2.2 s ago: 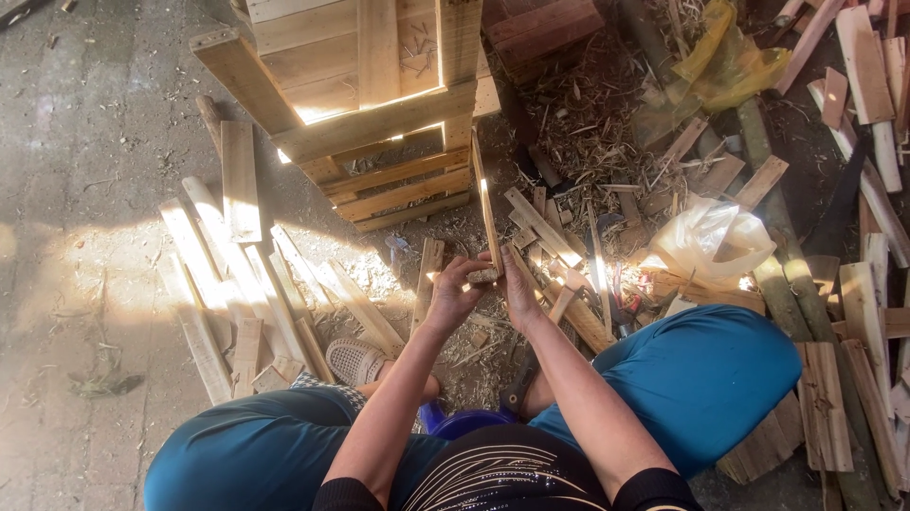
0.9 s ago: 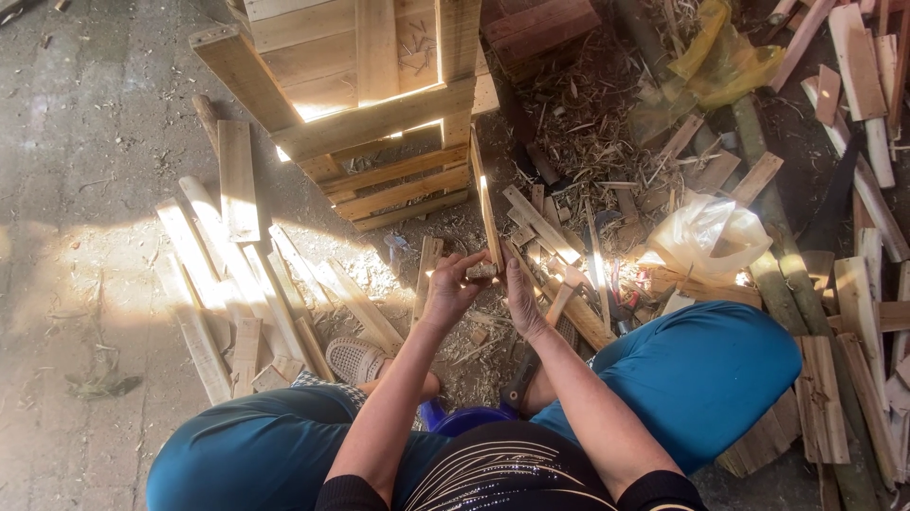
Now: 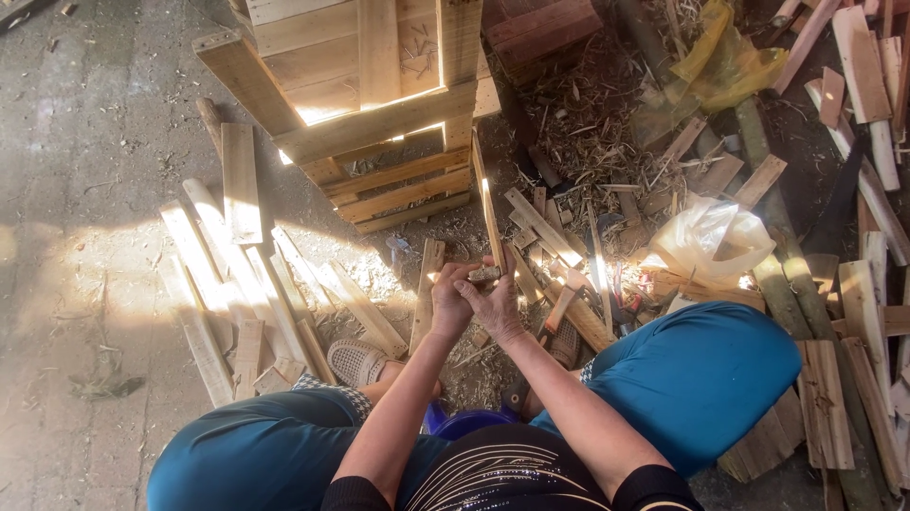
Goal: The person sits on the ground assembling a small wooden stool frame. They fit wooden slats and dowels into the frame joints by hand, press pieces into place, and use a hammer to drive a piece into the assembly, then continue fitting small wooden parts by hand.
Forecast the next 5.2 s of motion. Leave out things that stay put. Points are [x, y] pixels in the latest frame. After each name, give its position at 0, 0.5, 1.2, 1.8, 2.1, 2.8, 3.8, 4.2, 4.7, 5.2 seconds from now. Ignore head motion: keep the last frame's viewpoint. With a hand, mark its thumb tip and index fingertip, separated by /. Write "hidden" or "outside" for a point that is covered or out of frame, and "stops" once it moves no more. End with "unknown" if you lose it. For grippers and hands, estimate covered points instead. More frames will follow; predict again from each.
wooden frame with two legs and cross slats: [374, 126] [374, 126] [357, 138] [336, 170] [327, 195] [342, 215] [331, 234] stops
wide flat wooden slat: [488, 207] [489, 204] [485, 204] [498, 192] [490, 193] [445, 211] [424, 212] stops
wooden leg with rounded tip: [483, 274] [486, 275] [484, 274] [505, 275] [541, 252] [543, 231] [547, 235] [558, 243] [558, 252] [546, 249]
left hand: [484, 279]/[483, 265] [470, 275]/[466, 255] [476, 77]/[444, 88] [432, 64]/[417, 83] [384, 92]/[372, 101] [305, 175]/[288, 188] [466, 237]/[488, 260] [467, 237]/[492, 258] [468, 239]/[483, 256] [457, 244]/[474, 255]
right hand: [452, 276]/[497, 239] [463, 269]/[497, 245] [462, 270]/[487, 253] [492, 267]/[517, 230] [494, 269]/[522, 234] [478, 275]/[487, 243] [465, 263]/[463, 246] [472, 268]/[467, 244] [482, 273]/[493, 232] [498, 274]/[513, 258]

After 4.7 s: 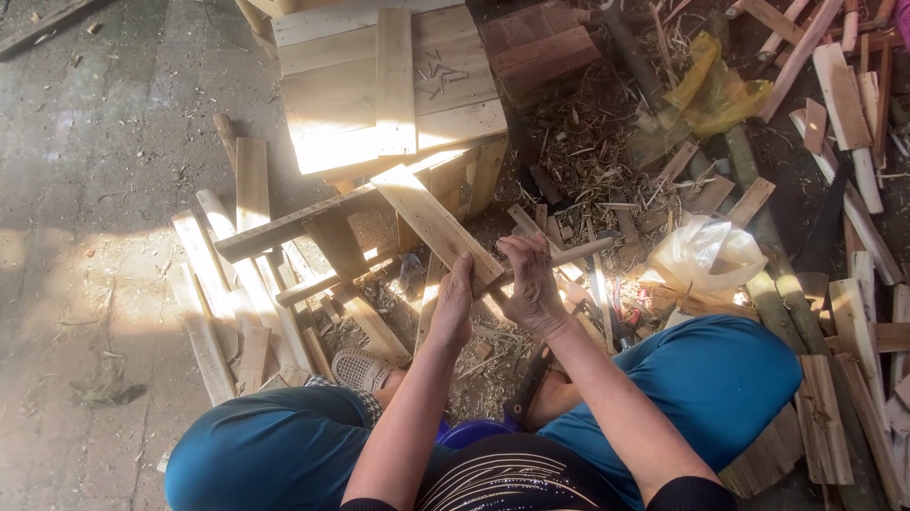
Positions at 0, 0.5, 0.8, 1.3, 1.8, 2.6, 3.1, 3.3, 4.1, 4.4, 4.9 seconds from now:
wooden leg with rounded tip: [559, 258] [547, 257] [546, 253] [527, 238] [525, 237] [525, 237] [521, 239] [523, 240] [524, 239] [522, 237] [521, 231]
left hand: [474, 243]/[487, 261] [462, 249]/[477, 261] [470, 254]/[483, 263] [479, 256]/[485, 274] [472, 252]/[480, 268] [470, 252]/[477, 263] [455, 254]/[474, 259] [454, 248]/[476, 253] [457, 250]/[475, 255] [464, 255]/[471, 267] [465, 253]/[467, 265]
right hand: [485, 279]/[497, 237] [500, 280]/[515, 265] [511, 276]/[510, 264] [512, 266]/[506, 265] [510, 265]/[502, 263] [522, 236]/[519, 240] [505, 243]/[503, 251] [505, 244]/[503, 253] [505, 244]/[506, 252] [503, 243]/[502, 249] [554, 255]/[555, 252]

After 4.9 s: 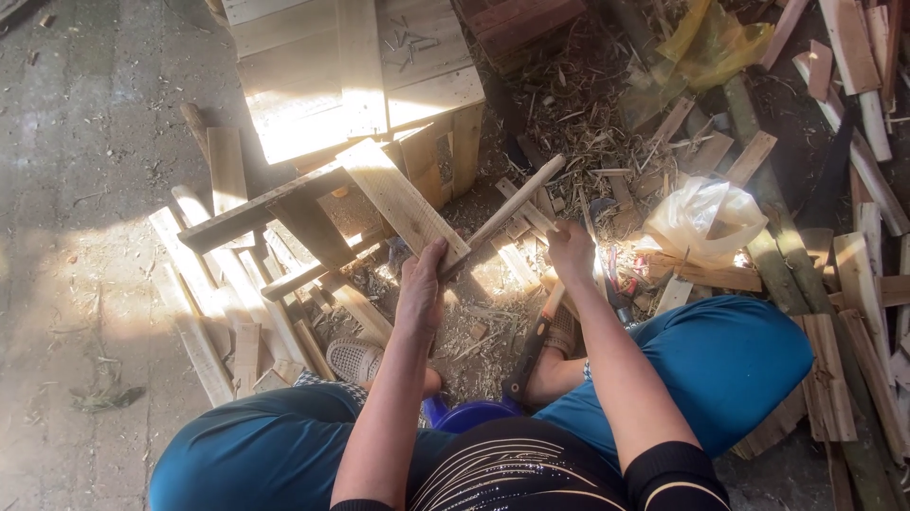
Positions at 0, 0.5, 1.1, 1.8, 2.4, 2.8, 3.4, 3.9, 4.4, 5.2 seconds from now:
short narrow wooden offcut: hidden [436, 327] [451, 303] [473, 266] [471, 267] [470, 266] [468, 270] hidden hidden [457, 275]
right hand: [545, 231]/[547, 227] [437, 319]/[436, 298] [446, 310]/[434, 289] [465, 277]/[466, 248] [462, 275]/[464, 266] [462, 272]/[466, 266] [457, 277]/[451, 267] [465, 267]/[459, 235] [463, 266]/[451, 241] [435, 281]/[442, 254]

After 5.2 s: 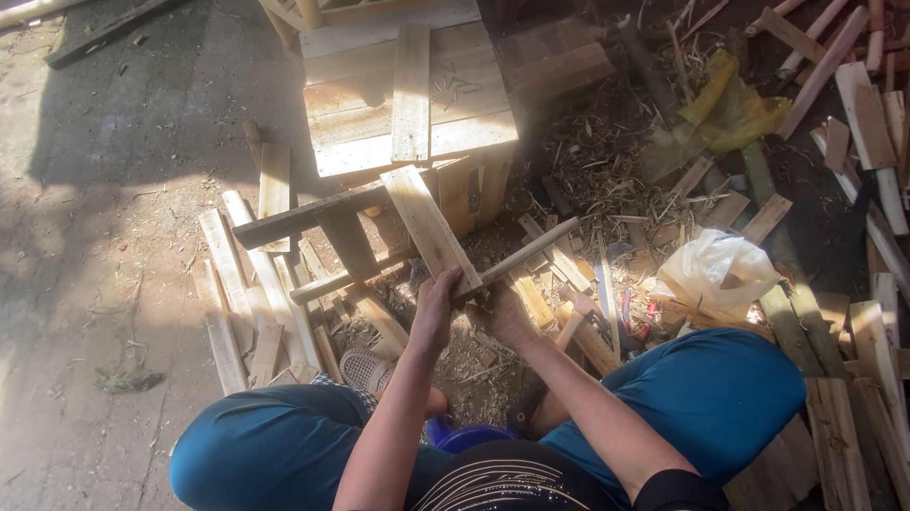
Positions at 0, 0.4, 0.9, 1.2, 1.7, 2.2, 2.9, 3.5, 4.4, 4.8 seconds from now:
short narrow wooden offcut: [479, 298] [475, 299] [477, 298] [476, 298] [476, 309] [476, 302] [477, 304] [475, 308] [471, 315] [471, 315]
left hand: [463, 267]/[463, 283] [460, 267]/[457, 284] [456, 266]/[453, 280] [449, 262]/[446, 277] [456, 265]/[456, 278] [457, 264]/[453, 281] [453, 266]/[453, 281] [454, 266]/[459, 282] [475, 296]/[469, 289] [468, 302]/[469, 288]
right hand: [458, 302]/[466, 278] [458, 302]/[459, 279] [455, 298]/[460, 277] [454, 313]/[468, 280] [494, 266]/[497, 260] [460, 295]/[463, 296] [460, 320]/[471, 302] [458, 264]/[460, 247] [466, 262]/[461, 252] [468, 261]/[461, 252]

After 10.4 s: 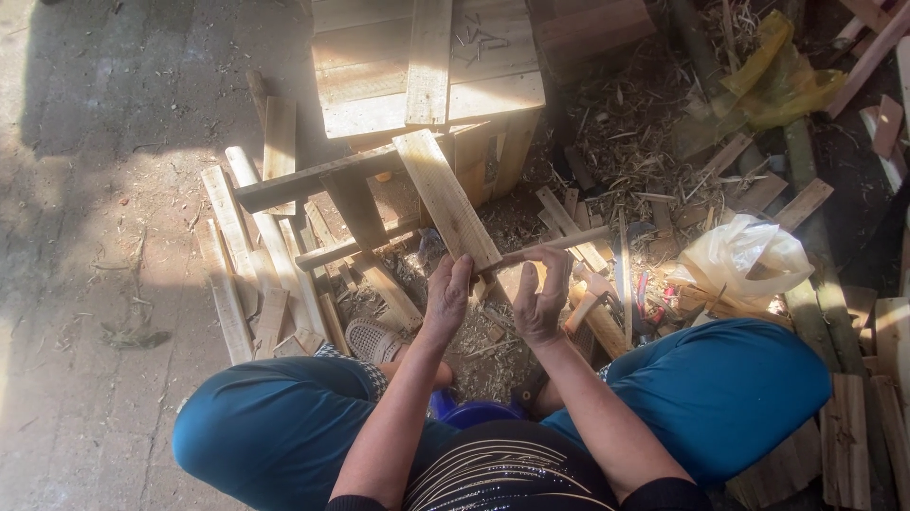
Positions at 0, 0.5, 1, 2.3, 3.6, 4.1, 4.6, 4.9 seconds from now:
wooden leg with rounded tip: [540, 248] [533, 236] [539, 240] [542, 235] [535, 232] [538, 233] stops
left hand: [469, 256]/[476, 272] [470, 258]/[476, 269] [465, 257]/[471, 267] [461, 251]/[470, 267] [457, 254]/[460, 248] [460, 252]/[466, 249] stops
right hand: [530, 263]/[519, 250] [476, 277]/[478, 281] [480, 276]/[474, 277] [471, 280]/[485, 272] [557, 299]/[554, 296] [509, 323]/[509, 313] [471, 308]/[470, 310] [461, 298]/[459, 299]

